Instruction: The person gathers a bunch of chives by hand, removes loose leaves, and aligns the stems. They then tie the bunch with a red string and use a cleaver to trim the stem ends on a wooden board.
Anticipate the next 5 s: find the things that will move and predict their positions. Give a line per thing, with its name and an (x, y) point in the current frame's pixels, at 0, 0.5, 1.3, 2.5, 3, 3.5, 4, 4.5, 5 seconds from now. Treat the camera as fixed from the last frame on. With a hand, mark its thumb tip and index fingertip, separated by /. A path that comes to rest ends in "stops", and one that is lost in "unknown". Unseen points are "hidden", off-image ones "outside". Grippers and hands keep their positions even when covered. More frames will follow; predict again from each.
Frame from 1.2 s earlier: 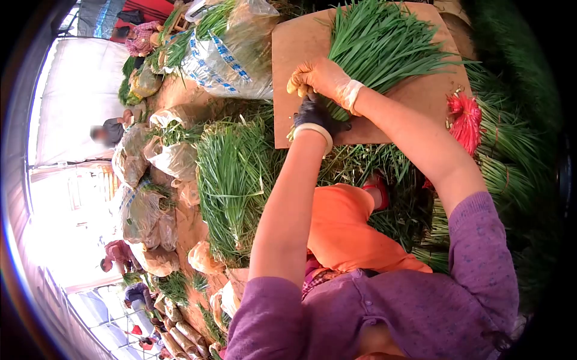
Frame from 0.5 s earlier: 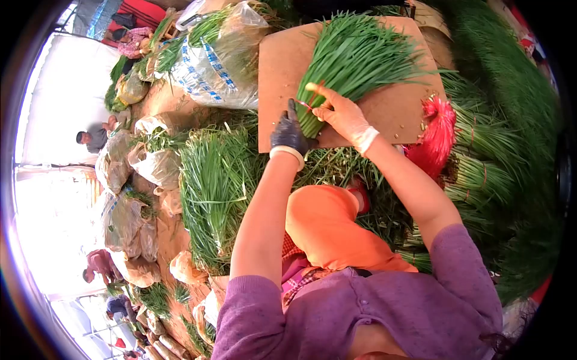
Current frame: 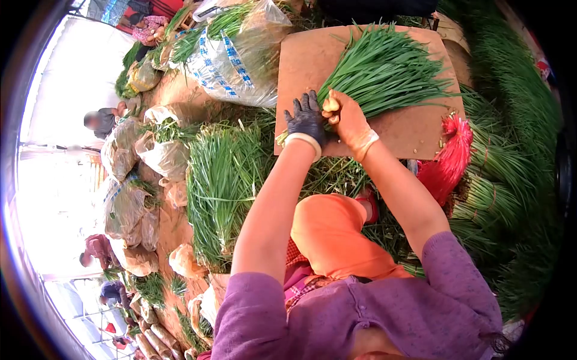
bunch of green chives: (362, 83) (362, 90) (334, 84) (313, 111) (322, 116) (322, 116) (317, 96) (309, 90) (306, 89)
red tying string: (322, 110) (330, 128) (338, 119) (352, 97) (355, 92) (355, 92) (344, 70) (336, 63) (335, 59)
steel cleaver: hidden hidden hidden hidden (407, 214) (400, 145) (435, 99) (394, 75) (381, 68)
left hand: (330, 128)/(312, 90) (331, 130)/(314, 95) (319, 102)/(328, 97) (350, 128)/(335, 86) (388, 205)/(396, 178) (389, 127)/(389, 125) (385, 97)/(375, 57) (382, 84)/(372, 66) (377, 79)/(370, 69)
right hand: (332, 90)/(327, 100) (333, 154)/(340, 158) (347, 96)/(345, 87) (402, 158)/(406, 153) (416, 193)/(413, 186) (416, 207)/(430, 173) (436, 142)/(441, 124) (407, 100)/(409, 95) (391, 83)/(389, 87)

